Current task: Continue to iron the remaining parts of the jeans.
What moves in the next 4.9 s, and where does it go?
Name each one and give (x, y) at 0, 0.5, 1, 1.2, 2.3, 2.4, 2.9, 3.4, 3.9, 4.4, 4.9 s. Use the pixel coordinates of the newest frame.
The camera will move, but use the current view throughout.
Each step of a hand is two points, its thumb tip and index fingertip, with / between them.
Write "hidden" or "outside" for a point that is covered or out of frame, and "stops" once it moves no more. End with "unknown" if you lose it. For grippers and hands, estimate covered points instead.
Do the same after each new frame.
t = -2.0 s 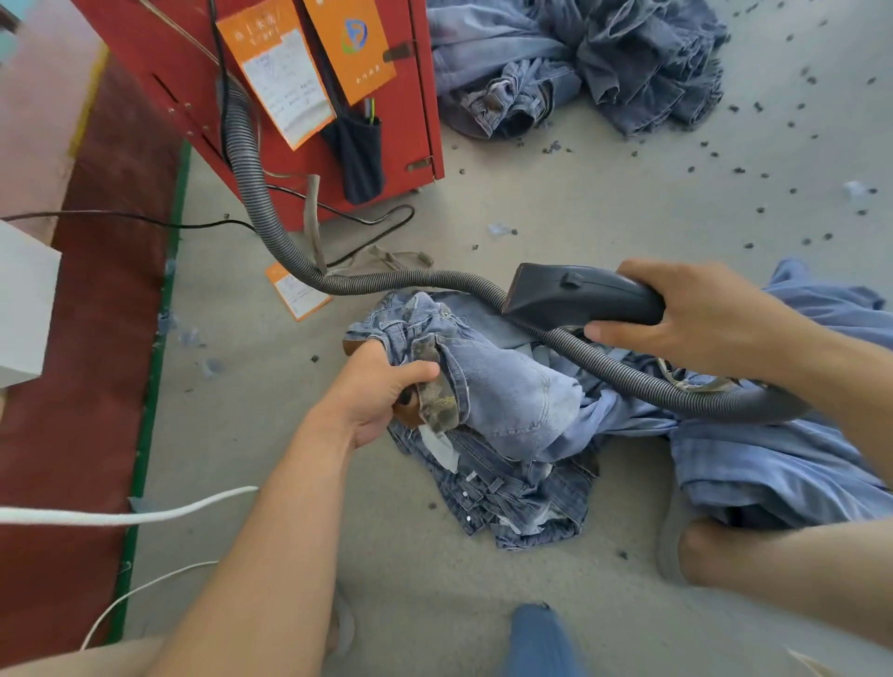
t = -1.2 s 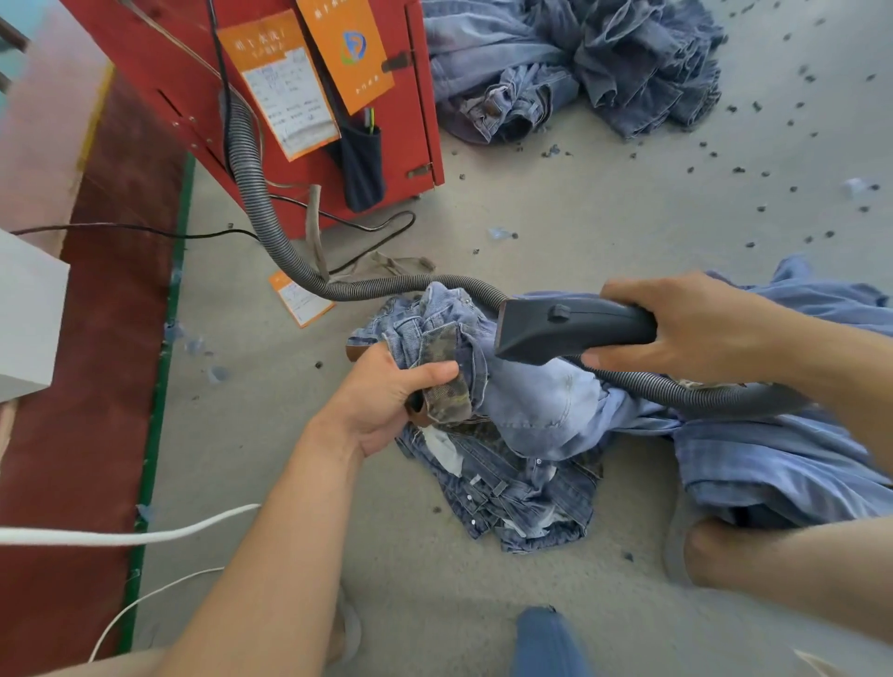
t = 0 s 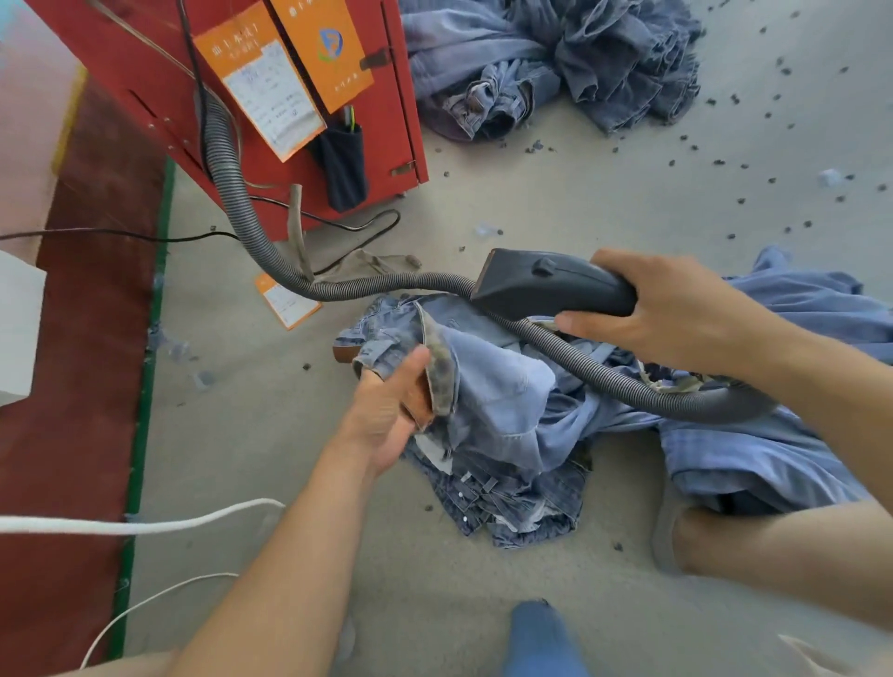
left hand: (435, 349)/(430, 345) (416, 349)/(437, 337) (441, 320)/(475, 309) (441, 316)/(477, 311) (454, 410)/(428, 404) (430, 405)/(428, 406) (410, 352)/(420, 343) (410, 346)/(432, 334) (419, 347)/(444, 341) (429, 346)/(447, 330) (424, 308)/(436, 316)
right hand: (560, 317)/(589, 307) (556, 336)/(580, 323) (521, 331)/(553, 318) (543, 320)/(583, 314) (568, 303)/(609, 305) (563, 307)/(602, 307) (520, 381)/(553, 362) (514, 380)/(532, 367) (497, 341)/(518, 332) (558, 322)/(592, 320) (568, 343)/(589, 329)

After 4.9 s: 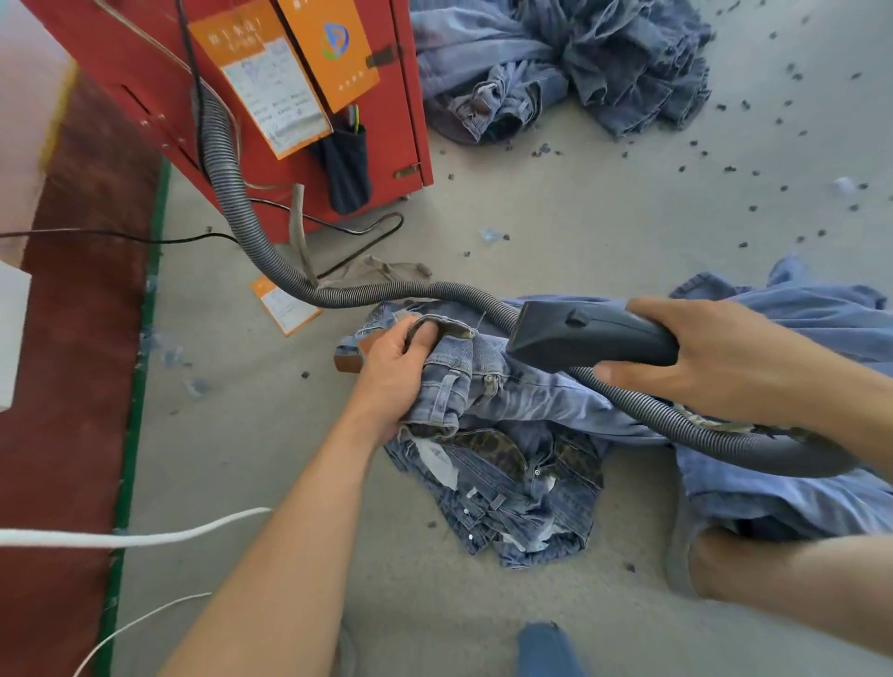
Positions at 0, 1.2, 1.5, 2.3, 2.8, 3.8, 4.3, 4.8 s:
left hand: (434, 320)/(447, 329) (389, 376)/(379, 406) (410, 455)/(416, 414) (455, 443)/(457, 480) (432, 373)/(413, 368) (384, 412)/(372, 444) (370, 452)/(372, 458) (356, 420)/(392, 422)
right hand: (596, 366)/(618, 351) (601, 350)/(635, 342) (608, 311)/(648, 302) (640, 254)/(687, 233) (673, 216)/(725, 200) (663, 229)/(711, 216) (573, 383)/(591, 354) (525, 455)/(539, 412)

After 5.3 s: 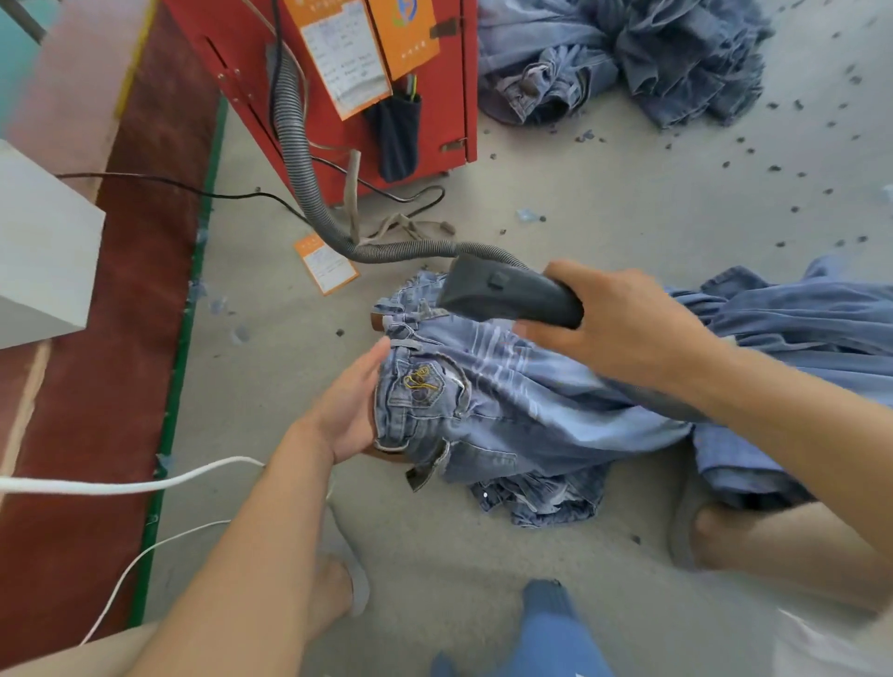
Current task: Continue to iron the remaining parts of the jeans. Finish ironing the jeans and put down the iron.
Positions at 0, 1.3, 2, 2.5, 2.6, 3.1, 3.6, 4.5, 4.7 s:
left hand: (396, 347)/(429, 358) (413, 398)/(425, 401) (411, 451)/(423, 429) (406, 466)/(417, 434) (406, 467)/(419, 433) (423, 453)/(429, 413) (514, 348)/(514, 353) (387, 465)/(436, 456) (416, 417)/(437, 406)
right hand: (517, 328)/(543, 306) (616, 350)/(624, 314) (584, 376)/(603, 354) (530, 351)/(552, 331) (549, 378)/(568, 353) (508, 376)/(527, 352) (597, 241)/(626, 226) (580, 307)/(591, 283) (579, 294)/(593, 270)

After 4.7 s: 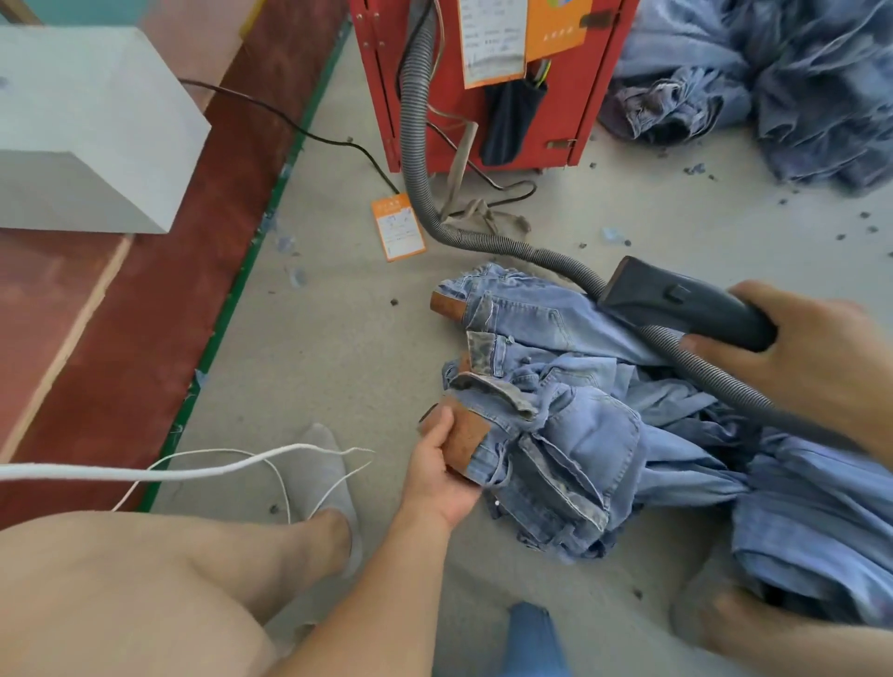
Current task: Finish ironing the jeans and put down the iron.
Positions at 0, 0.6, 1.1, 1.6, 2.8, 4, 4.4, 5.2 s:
left hand: (461, 409)/(483, 404) (513, 403)/(527, 374) (555, 399)/(573, 376) (555, 416)/(532, 409) (494, 387)/(535, 417) (501, 358)/(473, 372) (447, 444)/(421, 439) (494, 298)/(490, 284)
right hand: (696, 337)/(714, 316) (722, 428)/(737, 400) (704, 390)/(730, 367) (707, 359)/(737, 350) (710, 357)/(737, 348) (765, 320)/(807, 330) (735, 343)/(763, 339) (756, 338)/(790, 332)

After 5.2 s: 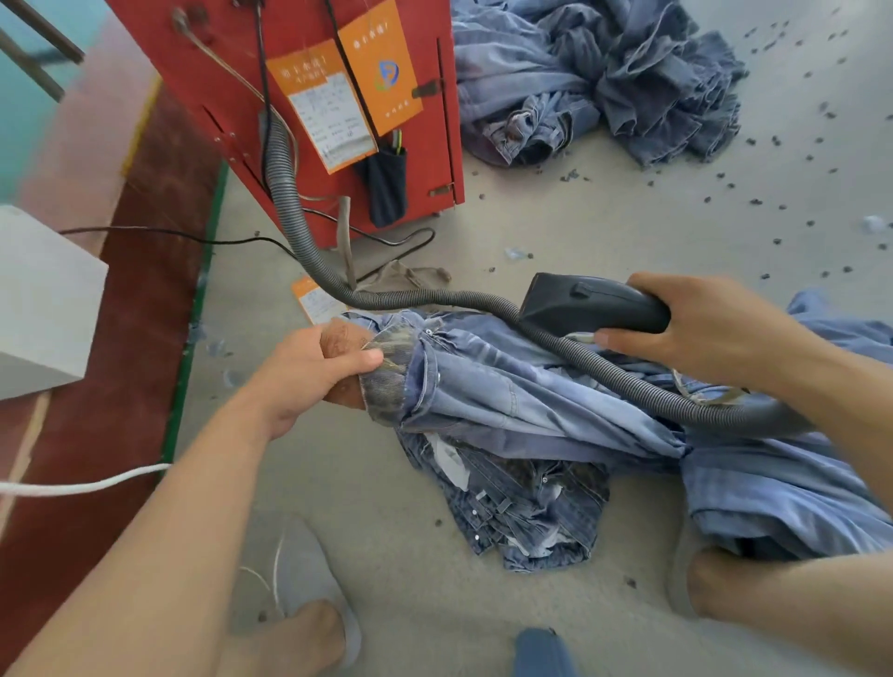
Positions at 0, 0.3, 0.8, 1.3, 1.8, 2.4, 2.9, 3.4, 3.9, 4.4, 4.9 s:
left hand: (383, 358)/(378, 346) (381, 392)/(397, 367) (382, 385)/(399, 365) (387, 406)/(405, 394) (355, 387)/(375, 374) (374, 433)/(381, 427) (385, 459)/(359, 483) (388, 460)/(394, 485) (407, 463)/(434, 510) (381, 485)/(411, 532) (358, 440)/(419, 468)
right hand: (593, 335)/(621, 321) (615, 384)/(628, 359) (534, 418)/(554, 387) (566, 385)/(587, 361) (567, 403)/(587, 376) (584, 343)/(610, 322) (582, 345)/(605, 325) (559, 384)/(576, 359) (576, 336)/(603, 311) (589, 387)/(603, 351) (584, 386)/(591, 352)

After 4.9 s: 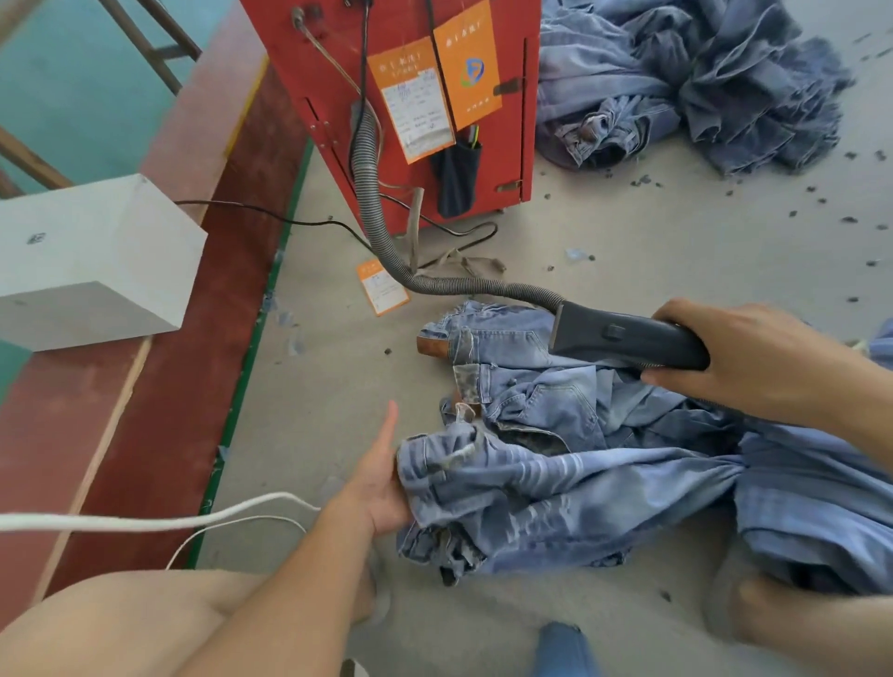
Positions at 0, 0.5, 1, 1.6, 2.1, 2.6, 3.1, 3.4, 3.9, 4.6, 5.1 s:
left hand: (413, 409)/(466, 444) outside/(873, 438) (645, 424)/(616, 421) (626, 385)/(658, 407) (633, 363)/(653, 391) (585, 344)/(616, 342) (586, 349)/(607, 340) (593, 356)/(619, 343) (575, 354)/(602, 337) (638, 426)/(652, 397) (610, 409)/(623, 384)
right hand: (644, 377)/(655, 344) (694, 161)/(731, 125) (681, 145)/(696, 104) (665, 189)/(681, 157) (726, 270)/(727, 247) (781, 318)/(774, 295) (725, 326)/(721, 303) (710, 286)/(716, 273) (696, 349)/(699, 328) (666, 336)/(683, 319) (710, 345)/(724, 329)

